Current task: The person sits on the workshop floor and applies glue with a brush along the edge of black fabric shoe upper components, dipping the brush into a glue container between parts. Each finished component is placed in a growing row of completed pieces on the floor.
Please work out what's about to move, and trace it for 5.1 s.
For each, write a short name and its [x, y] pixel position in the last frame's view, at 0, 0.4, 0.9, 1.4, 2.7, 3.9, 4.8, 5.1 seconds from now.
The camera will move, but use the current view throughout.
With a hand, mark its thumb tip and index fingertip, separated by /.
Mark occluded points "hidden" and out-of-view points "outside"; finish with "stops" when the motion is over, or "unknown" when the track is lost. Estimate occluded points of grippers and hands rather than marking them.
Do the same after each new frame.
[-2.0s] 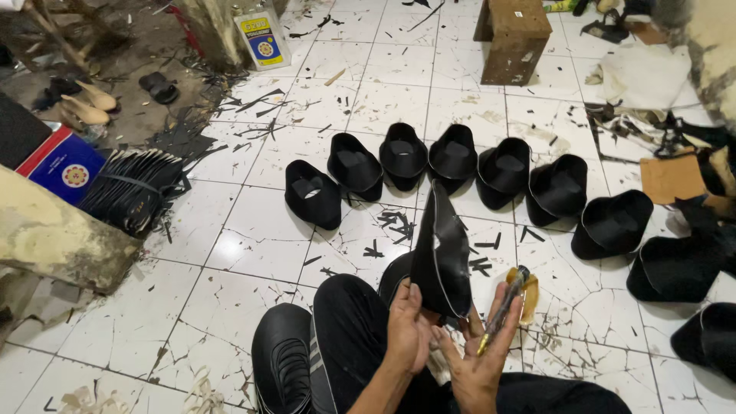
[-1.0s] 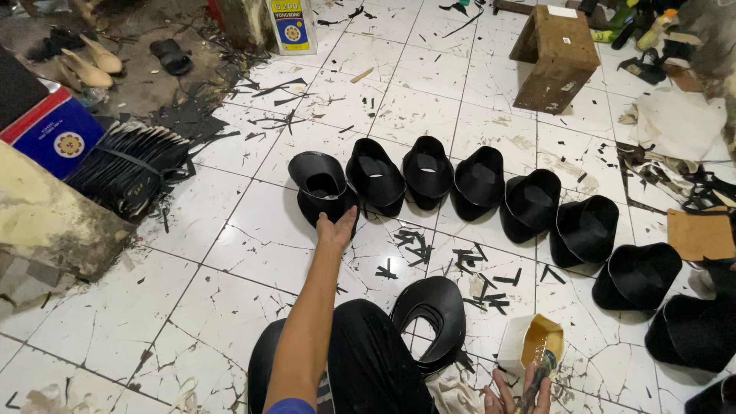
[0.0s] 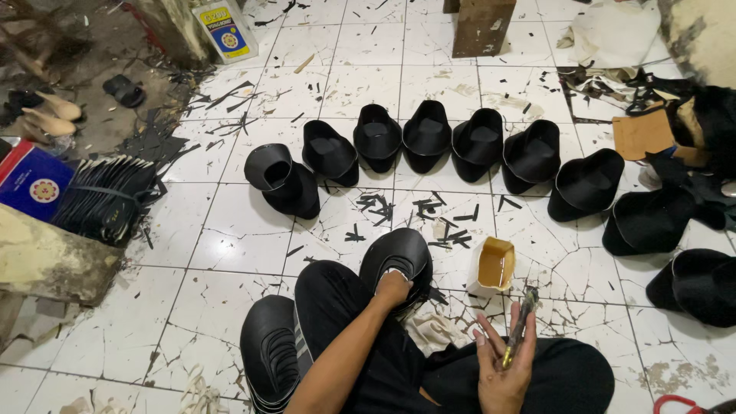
black shoe upper: [398, 258] [472, 286] [495, 303] [411, 345] [397, 291] [414, 305] [421, 307] [420, 298]
glue brush with yellow-tipped handle: [519, 329] [539, 315] [587, 314] [537, 295] [470, 320] [480, 295] [476, 302] [477, 303]
left hand: [422, 277]/[408, 279] [420, 279]/[434, 288] [462, 343]/[458, 328] [446, 310]/[450, 294] [436, 307]/[438, 268] [435, 303]/[443, 254] [439, 298]/[432, 251] [432, 304]/[434, 251]
right hand: [483, 339]/[532, 312] [509, 321]/[549, 304] [518, 323]/[598, 295] [494, 311]/[543, 273] [458, 319]/[447, 297] [461, 307]/[460, 297] [458, 311]/[458, 301] [457, 304]/[456, 289]

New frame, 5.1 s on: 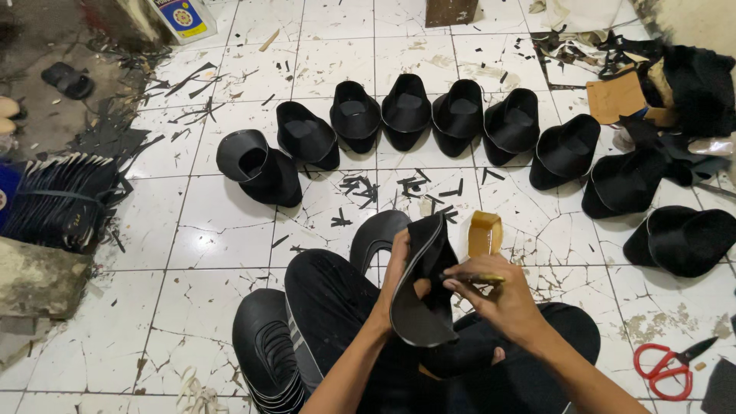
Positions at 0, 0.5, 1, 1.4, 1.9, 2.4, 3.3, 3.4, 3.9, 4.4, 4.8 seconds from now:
black shoe upper: [423, 282] [375, 278] [387, 273] [423, 256] [436, 314] [425, 270] [377, 276] [376, 276] [386, 252] [402, 272] [406, 288]
glue brush with yellow-tipped handle: [471, 277] [458, 280] [468, 287] [558, 261] [485, 253] [507, 241] [485, 241] [491, 235] [509, 277] [497, 280] [492, 277]
left hand: [427, 282]/[425, 229] [425, 282]/[429, 238] [414, 265]/[416, 234] [427, 260]/[408, 229] [436, 274]/[420, 271] [443, 276]/[440, 269] [404, 272]/[409, 270] [408, 269]/[412, 271] [424, 272]/[435, 281] [424, 279]/[431, 278] [414, 273]/[414, 255]
right hand: [452, 280]/[449, 266] [443, 294]/[442, 274] [449, 301]/[449, 287] [523, 258]/[526, 245] [458, 282]/[480, 237] [495, 248]/[493, 237] [479, 250]/[482, 241] [482, 245]/[491, 241] [481, 280]/[484, 266] [473, 280]/[478, 269] [470, 285]/[472, 276]

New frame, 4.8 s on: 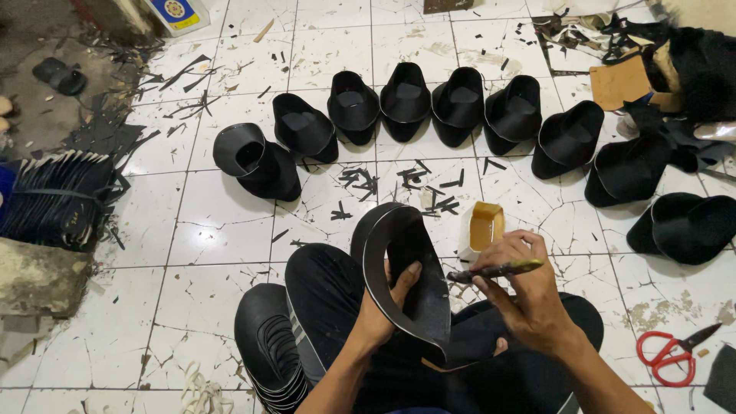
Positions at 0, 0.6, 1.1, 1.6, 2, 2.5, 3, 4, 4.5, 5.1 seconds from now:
black shoe upper: [407, 282] [413, 281] [415, 324] [377, 268] [401, 274] [427, 325] [416, 321] [407, 323] [418, 323] [397, 354]
glue brush with yellow-tipped handle: [495, 270] [481, 267] [511, 226] [499, 226] [483, 263] [467, 258] [479, 280] [500, 290] [494, 266] [499, 228]
left hand: [415, 267]/[415, 248] [422, 271]/[428, 263] [408, 270]/[408, 254] [399, 270]/[401, 265] [416, 269]/[419, 275] [411, 275]/[420, 273] [378, 254]/[397, 254] [408, 266]/[411, 254] [405, 263]/[404, 239] [403, 311]/[406, 306]
right hand: [472, 278]/[474, 270] [457, 267]/[458, 254] [493, 237]/[493, 231] [490, 231]/[499, 229] [458, 268]/[460, 253] [449, 267]/[449, 260] [460, 290]/[461, 282] [471, 285]/[475, 274] [474, 278]/[468, 272] [489, 233]/[492, 226]

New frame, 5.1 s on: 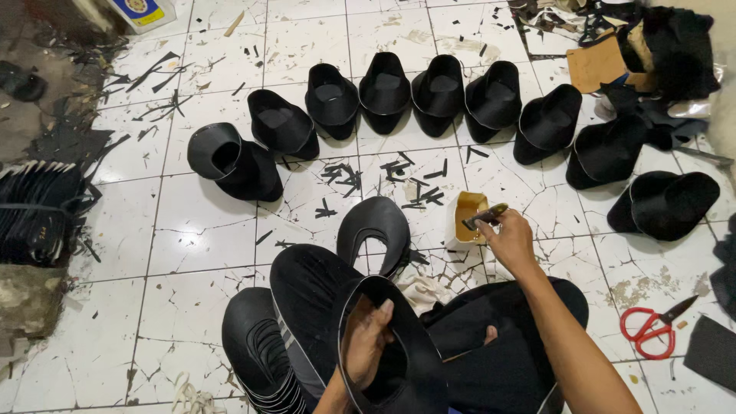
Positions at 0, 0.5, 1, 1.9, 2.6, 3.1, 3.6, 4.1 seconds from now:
black shoe upper: [389, 348] [380, 317] [404, 305] [386, 288] [372, 281] [356, 279] [347, 296] [359, 319]
glue brush with yellow-tipped handle: [484, 216] [485, 223] [461, 236] [467, 254] [490, 269] [490, 268] [480, 265] [502, 258]
left hand: [393, 306]/[396, 300] [395, 300]/[398, 288] [415, 288]/[417, 274] [411, 284]/[408, 263] [412, 291]/[408, 285] [400, 280]/[399, 282] [394, 279]/[394, 285] [409, 288]/[408, 285]
right hand: [475, 222]/[477, 215] [480, 242]/[489, 242] [444, 247]/[441, 239] [452, 266]/[450, 256] [472, 281]/[468, 269] [469, 277]/[470, 261] [461, 275]/[458, 263] [474, 267]/[474, 256]

